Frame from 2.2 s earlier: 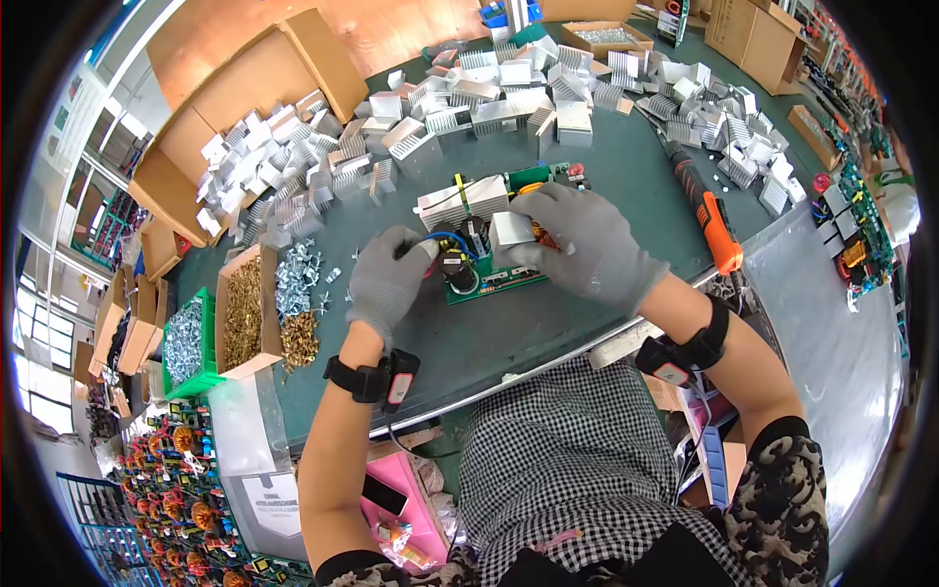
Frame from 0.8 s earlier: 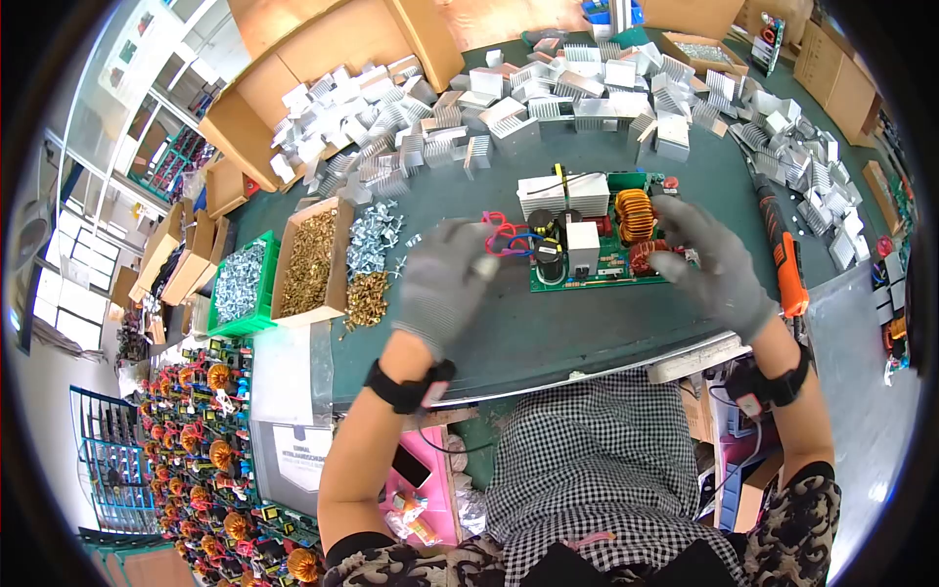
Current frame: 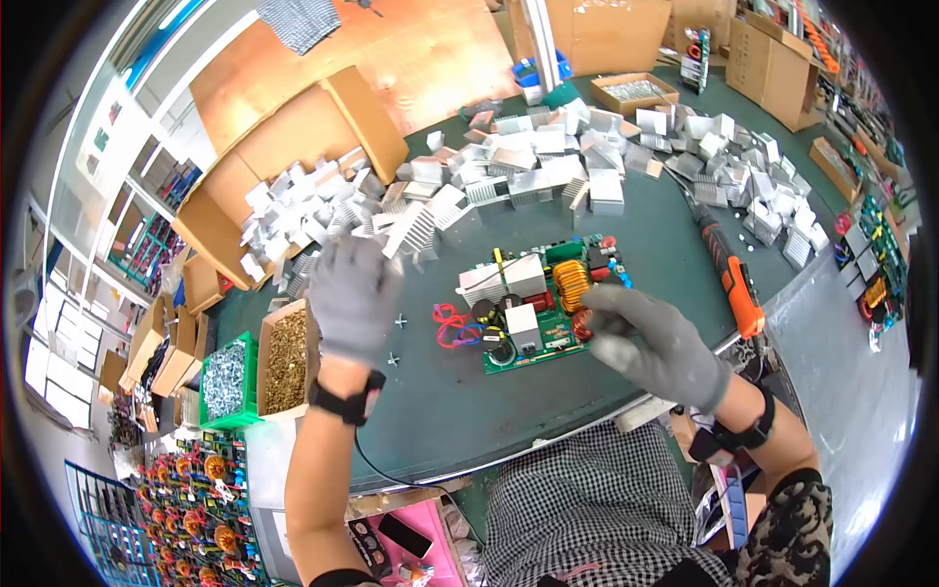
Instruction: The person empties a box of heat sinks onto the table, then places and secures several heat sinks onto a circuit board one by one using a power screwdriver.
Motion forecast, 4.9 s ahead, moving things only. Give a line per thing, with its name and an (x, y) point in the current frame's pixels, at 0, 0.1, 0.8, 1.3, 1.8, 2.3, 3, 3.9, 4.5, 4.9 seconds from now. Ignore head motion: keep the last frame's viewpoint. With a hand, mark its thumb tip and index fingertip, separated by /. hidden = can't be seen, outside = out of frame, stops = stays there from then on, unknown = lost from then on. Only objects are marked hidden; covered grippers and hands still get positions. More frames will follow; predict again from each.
small aluminum heat sink: (408, 230) (468, 253) (554, 317) (556, 320) (560, 315) stops
orange and black power screwdriver: (729, 273) (729, 273) (729, 273) (729, 273) (729, 273) (729, 273) (729, 273) (703, 427) (641, 482) (601, 493)
left hand: (391, 268)/(383, 249) (432, 298)/(432, 271) (518, 324)/(522, 301) (533, 342)/(539, 321) (553, 342)/(552, 306) (493, 363)/(476, 327) (498, 356)/(475, 319) (358, 390)/(349, 386) (360, 385)/(356, 376) (362, 381)/(357, 374)
right hand: (593, 353)/(590, 302) (580, 334)/(575, 292) (559, 334)/(543, 299) (559, 335)/(550, 299) (557, 329)/(549, 293) (616, 327)/(603, 292) (645, 290)/(635, 249) (729, 428)/(685, 416) (668, 538)/(642, 474) (622, 550)/(615, 486)

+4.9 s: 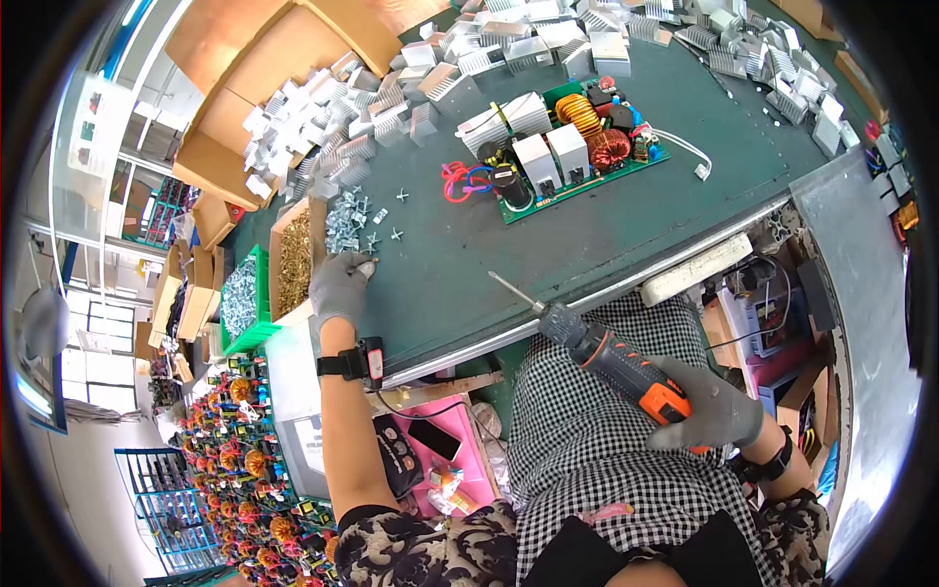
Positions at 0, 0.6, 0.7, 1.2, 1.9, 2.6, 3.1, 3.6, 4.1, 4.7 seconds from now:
orange and black power screwdriver: (624, 370) (616, 370) (616, 370) (613, 358) (630, 355) (642, 348) (644, 342) (644, 351) (627, 342) (607, 340)
small brass screw: hidden hidden hidden (463, 257) (491, 256) (498, 235) (505, 236) (551, 209) (555, 197) (549, 195)
left hand: (367, 266)/(363, 259) (363, 273)/(361, 262) (359, 271)/(359, 259) (442, 249)/(451, 227) (493, 249)/(499, 232) (490, 225)/(502, 208) (493, 222)/(505, 214) (493, 167)/(496, 137) (528, 167)/(531, 135) (523, 165)/(525, 139)
right hand: (648, 447)/(642, 367) (645, 444)/(634, 365) (645, 444)/(634, 365) (642, 442)/(629, 352) (660, 436)/(657, 345) (660, 427)/(665, 336) (667, 416)/(676, 330) (649, 403)/(638, 369) (629, 385)/(617, 343) (637, 359)/(606, 366)

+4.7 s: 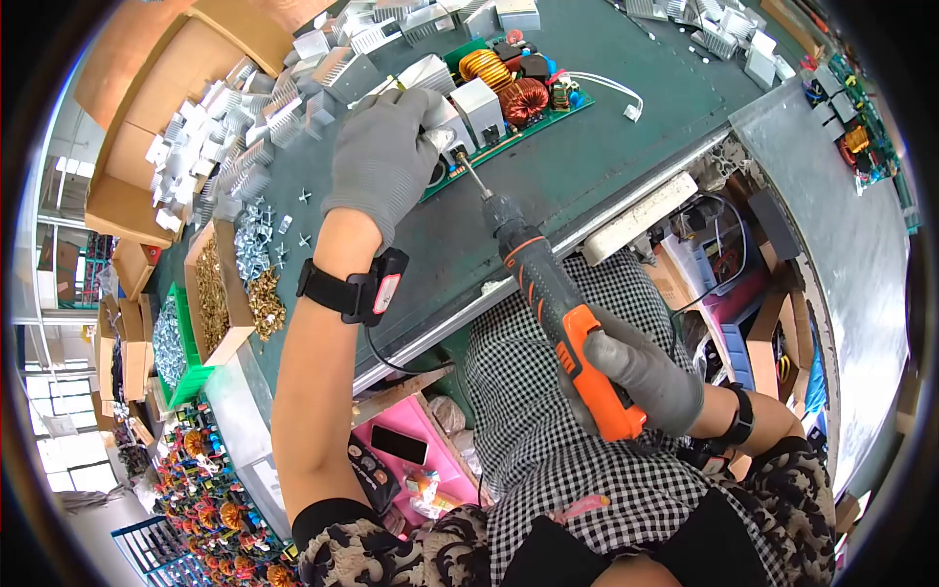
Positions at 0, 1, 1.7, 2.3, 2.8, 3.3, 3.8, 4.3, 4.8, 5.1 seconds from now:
orange and black power screwdriver: (562, 316) (564, 310) (610, 327) (578, 328) (598, 336) (600, 341) (601, 324) (614, 284) (604, 282) (598, 278)
small brass screw: hidden hidden hidden hidden (419, 222) (422, 238) (430, 227) (501, 138) stops
left hand: (428, 133)/(427, 104) (434, 129)/(428, 108) (311, 172)/(300, 152) (348, 249)/(346, 245) (411, 210)/(433, 218) (414, 226)/(425, 230) (426, 213)/(431, 231) (471, 110)/(465, 71) (463, 120)/(461, 84) (476, 115)/(462, 83)
right hand: (604, 330)/(563, 342) (577, 350)/(562, 345) (638, 377)/(621, 360) (629, 398)/(600, 337) (651, 421)/(614, 343) (662, 426)/(623, 352) (655, 410)/(637, 312) (631, 351)/(614, 305) (619, 347)/(610, 322) (612, 346)/(608, 320)

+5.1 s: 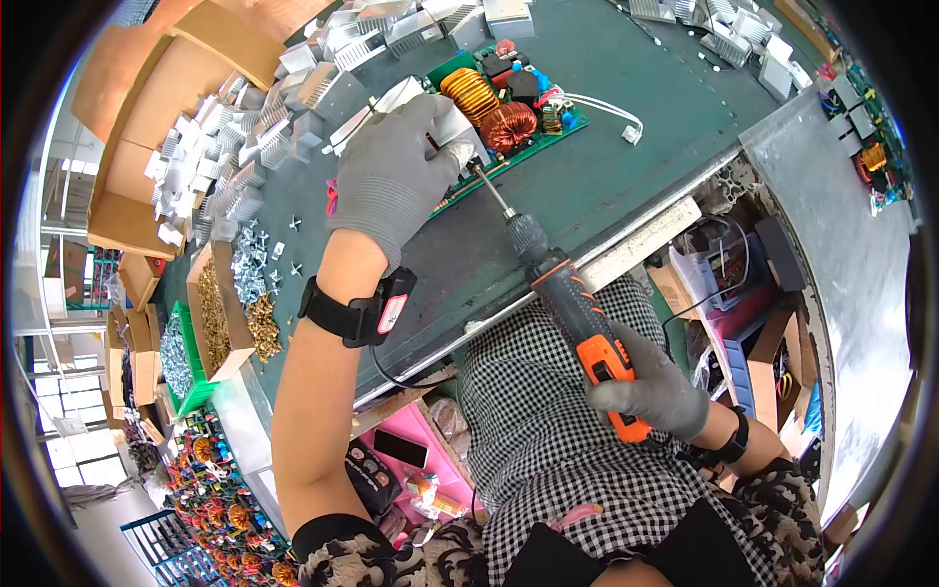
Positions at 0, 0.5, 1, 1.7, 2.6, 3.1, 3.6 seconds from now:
orange and black power screwdriver: (581, 323) (576, 331) (575, 328) (582, 323) (582, 330) (650, 362) (632, 61)
left hand: (455, 148)/(441, 111) (442, 144)/(443, 112) (449, 142)/(443, 119) (446, 143)/(441, 108) (449, 141)/(442, 119) (444, 157)/(423, 119) (350, 329)/(322, 303)
right hand: (587, 399)/(591, 362) (600, 397)/(586, 380) (596, 400)/(586, 377) (615, 392)/(592, 383) (600, 391)/(586, 377) (671, 426)/(640, 373) (597, 76)/(604, 40)

